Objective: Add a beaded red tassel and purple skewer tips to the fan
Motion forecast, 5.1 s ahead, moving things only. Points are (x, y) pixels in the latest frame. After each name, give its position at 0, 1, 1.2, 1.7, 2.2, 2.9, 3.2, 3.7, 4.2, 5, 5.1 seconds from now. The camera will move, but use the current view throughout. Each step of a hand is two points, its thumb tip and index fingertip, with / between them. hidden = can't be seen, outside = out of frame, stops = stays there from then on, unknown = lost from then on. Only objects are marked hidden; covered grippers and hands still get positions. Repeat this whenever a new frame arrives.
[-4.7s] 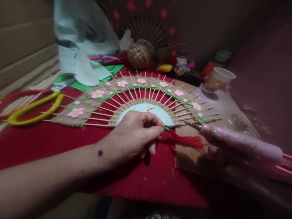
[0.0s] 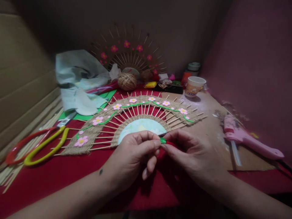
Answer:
beaded red tassel: (165, 142) (163, 153) (163, 152) (166, 152) (166, 152) (167, 151) (165, 148) (165, 133) (169, 136) (168, 140) (169, 140)
left hand: (161, 141)/(159, 149) (160, 152)/(161, 158) (162, 151)/(161, 154) (164, 150)/(160, 159) (165, 151)/(162, 159) (165, 152)/(164, 159) (164, 148)/(163, 154) (168, 130)/(161, 142) (170, 133)/(163, 144) (156, 130)/(153, 131) (154, 133)/(151, 135)
right hand: (163, 145)/(162, 144) (167, 157)/(162, 159) (167, 155)/(163, 157) (165, 153)/(166, 157) (164, 153)/(168, 156) (165, 153)/(169, 153) (162, 149)/(168, 152) (169, 133)/(171, 138) (175, 137)/(175, 142) (176, 142)/(176, 146) (176, 142)/(177, 146)

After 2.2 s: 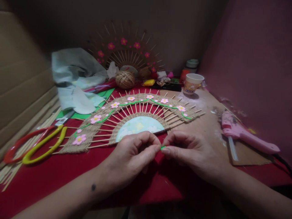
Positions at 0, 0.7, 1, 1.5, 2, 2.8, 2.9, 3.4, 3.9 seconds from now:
beaded red tassel: (163, 148) (163, 148) (162, 144) (163, 129) (166, 133) (165, 137) stops
left hand: (162, 147)/(159, 155) (162, 149)/(161, 156) (161, 145)/(160, 150) (165, 127)/(159, 139) (167, 129)/(160, 140) (153, 127)/(150, 128) (152, 130)/(149, 133) (150, 143)/(145, 152) (144, 137)/(143, 142)
right hand: (161, 149)/(165, 152) (161, 149)/(166, 149) (159, 145)/(165, 148) (166, 130)/(168, 134) (172, 133)/(172, 138) (173, 138)/(173, 142) (174, 139)/(174, 142) (176, 140)/(175, 143) (177, 139)/(176, 142)

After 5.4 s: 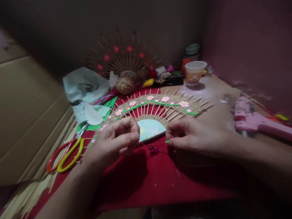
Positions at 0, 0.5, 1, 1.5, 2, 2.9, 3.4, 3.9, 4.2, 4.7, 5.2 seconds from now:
beaded red tassel: (165, 142) (163, 139) (161, 139) (161, 139) (160, 137) (162, 128) (161, 125) (148, 134) hidden (148, 153) (149, 116)
left hand: (141, 134)/(136, 137) (142, 127)/(137, 112) (161, 142)/(160, 139) (158, 139)/(159, 140) (157, 138)/(157, 139) (121, 86)/(121, 73) unknown
right hand: (171, 144)/(172, 145) (169, 140)/(171, 142) (161, 138)/(166, 140) (160, 139)/(165, 141) (162, 133)/(166, 142) (165, 131)/(159, 130) (163, 135)/(159, 137) (170, 132)/(161, 129) (163, 134)/(160, 133) (140, 135)/(134, 128) (162, 126)/(147, 116)

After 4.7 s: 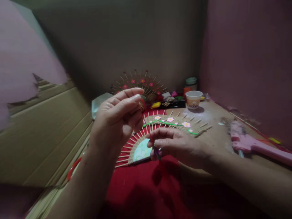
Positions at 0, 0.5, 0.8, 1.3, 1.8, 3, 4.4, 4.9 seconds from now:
beaded red tassel: (159, 156) (159, 133) (164, 133) (172, 119) (172, 134) (168, 135) (164, 140) (162, 142)
scissors with yellow and red handles: (76, 167) (76, 167) (76, 167) (76, 167) (76, 167) (76, 167) (72, 166) (80, 161)
left hand: (141, 100)/(142, 92) (121, 105)/(116, 92) (117, 121)/(112, 112) (146, 137)/(139, 124) (147, 154)/(143, 143) (148, 148)/(147, 142) (94, 158)/(90, 153) (79, 168)/(75, 163)
right hand: (153, 145)/(148, 141) (168, 141)/(157, 133) (181, 149)/(165, 129) (173, 115)/(173, 119) (170, 129)/(171, 132) (164, 136)/(162, 143) (159, 150)/(161, 156) (158, 147)/(158, 157)

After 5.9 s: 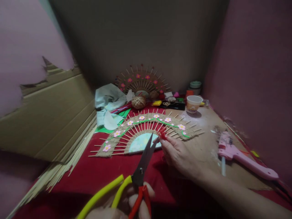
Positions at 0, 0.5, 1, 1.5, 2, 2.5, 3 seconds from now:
beaded red tassel: (162, 135) (161, 136) (160, 136) (160, 137) (165, 134) (165, 139) (152, 153)
scissors with yellow and red handles: (136, 182) (138, 177) (138, 175) (119, 169) (126, 155) (128, 159) (142, 140)
left hand: (127, 180)/(152, 195) (134, 213)/(155, 187) (137, 205)/(157, 186) (112, 178)/(129, 182) (134, 163)/(140, 163) (136, 167)/(140, 158) (157, 149)/(153, 140)
right hand: (159, 139)/(153, 143) (160, 140)/(152, 141) (159, 139)/(158, 146) (159, 141)/(156, 150) (164, 134)/(162, 139) (162, 134)/(161, 144) (150, 156)/(153, 169)

